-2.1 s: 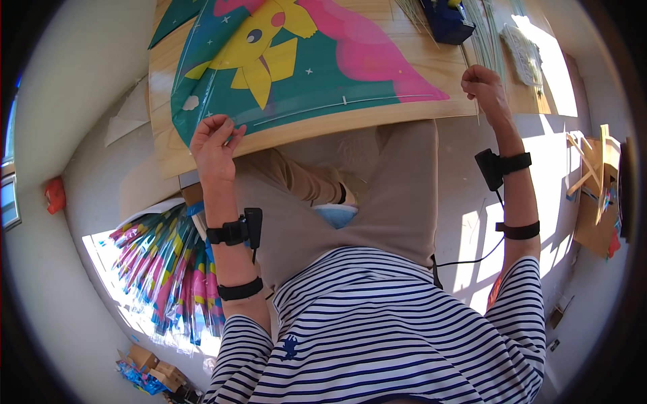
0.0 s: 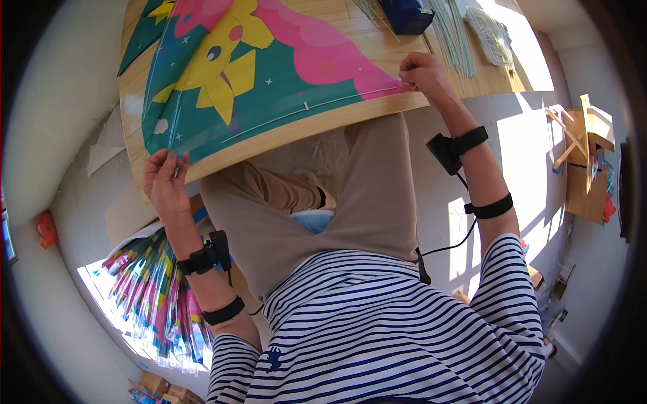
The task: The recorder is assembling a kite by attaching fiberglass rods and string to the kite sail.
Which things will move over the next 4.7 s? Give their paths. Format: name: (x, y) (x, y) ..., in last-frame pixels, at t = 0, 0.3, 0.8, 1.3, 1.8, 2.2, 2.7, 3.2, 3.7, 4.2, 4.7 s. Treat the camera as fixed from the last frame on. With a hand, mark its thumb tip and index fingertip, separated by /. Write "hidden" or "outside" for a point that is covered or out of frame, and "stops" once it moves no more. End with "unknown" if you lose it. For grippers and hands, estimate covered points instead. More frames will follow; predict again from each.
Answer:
strip of clear tape: (301, 109) (301, 108) (299, 109) (291, 111) (284, 114) (286, 113) (380, 161) (384, 164) (384, 165) (381, 165) (387, 169)
left hand: (171, 155)/(165, 152) (176, 154)/(170, 151) (175, 154)/(169, 152) (159, 163)/(153, 159) (156, 163)/(150, 160) (156, 161)/(149, 157) (274, 152)/(265, 143) (281, 141)/(276, 132) (279, 137)/(268, 132) (281, 120)/(277, 115) (301, 104)/(299, 102)
right hand: (403, 74)/(402, 73) (406, 77)/(404, 78) (405, 74)/(403, 74) (393, 70)/(394, 69) (394, 70)/(394, 70) (401, 73)/(402, 73) (485, 173)/(485, 173) (478, 190)/(478, 190) (474, 191)/(475, 191) (472, 193)/(472, 193) (468, 194)/(469, 194)

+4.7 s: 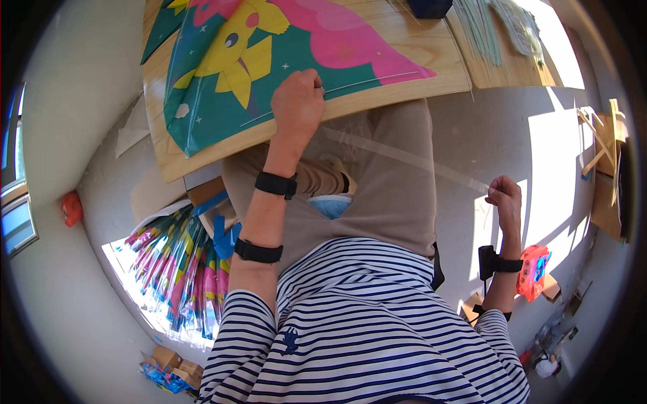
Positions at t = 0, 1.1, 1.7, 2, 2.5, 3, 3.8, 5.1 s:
strip of clear tape: (406, 158) (399, 155) (389, 153) (385, 151) (388, 151) (386, 151) stops
left hand: (318, 89)/(316, 87) (318, 89)/(312, 88) (316, 90)/(312, 90) (302, 91)/(302, 85) (317, 90)/(318, 87) (317, 89)/(317, 84) (318, 98)/(317, 88) (315, 93)/(318, 86)
right hand: (491, 191)/(492, 191) (480, 143)/(476, 138) (443, 108)/(418, 71) (436, 109)/(417, 75) (439, 111)/(417, 69) (437, 116)/(418, 76) (437, 116)/(418, 75) (437, 116)/(416, 71)

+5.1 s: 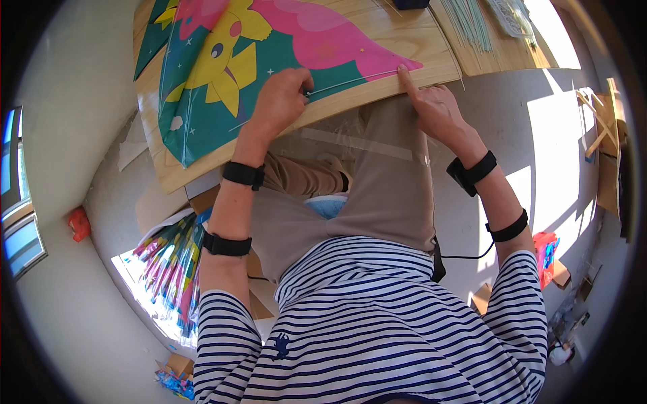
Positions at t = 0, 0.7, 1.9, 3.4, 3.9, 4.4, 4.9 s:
left hand: (303, 95)/(305, 89) (303, 91)/(306, 88) (295, 96)/(294, 90) (301, 88)/(303, 88) (294, 97)/(294, 95) stops

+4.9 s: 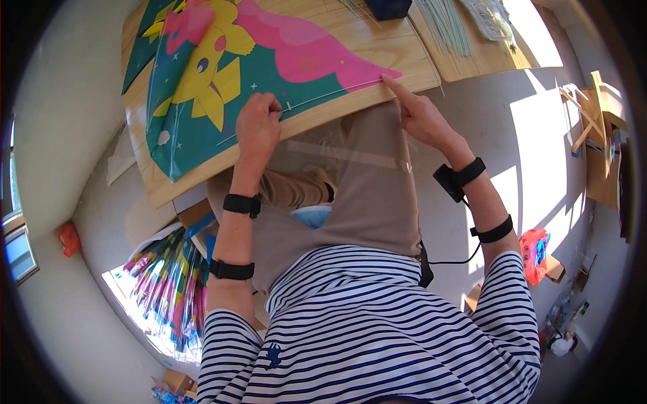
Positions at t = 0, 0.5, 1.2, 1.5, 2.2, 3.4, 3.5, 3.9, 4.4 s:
strip of clear tape: (356, 156) (356, 156) (360, 158) (360, 157) (364, 157) (396, 161) (398, 162) (415, 167) (380, 170)
left hand: (274, 112)/(274, 108) (275, 111)/(275, 110) (275, 110)/(276, 109) (271, 113)/(272, 112) (276, 152)/(277, 153) (276, 143)/(279, 142) (278, 141)/(280, 141) (286, 138)/(287, 136) (219, 152)/(217, 147)
right hand: (410, 118)/(386, 74) (422, 116)/(401, 75) (458, 149)/(451, 131) (458, 151)/(451, 132) (464, 156)/(459, 141) (513, 194)/(513, 179) (523, 201)/(524, 184) (561, 218)/(566, 197) (542, 195)/(544, 182)

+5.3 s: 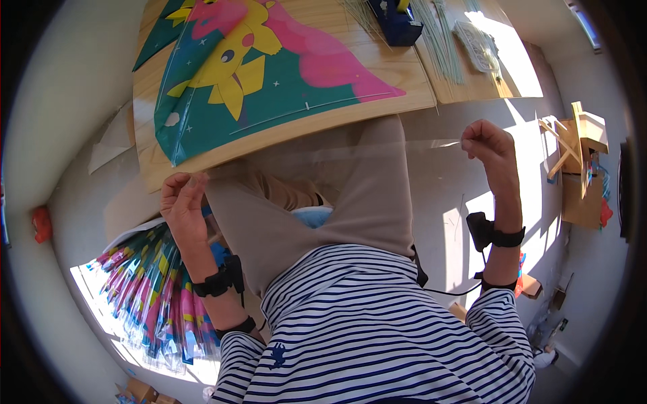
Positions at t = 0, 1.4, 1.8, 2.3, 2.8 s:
strip of clear tape: (339, 154) (299, 109) (298, 110) (304, 110) (305, 109)
left hand: (192, 181)/(186, 177) (159, 149)/(157, 148) (160, 149)/(157, 147) (183, 147)/(179, 145) (195, 146)/(191, 145)
right hand: (468, 144)/(469, 142) (393, 84)/(391, 82) (390, 82)/(391, 82) (402, 87)/(401, 85) (400, 86)/(398, 86)

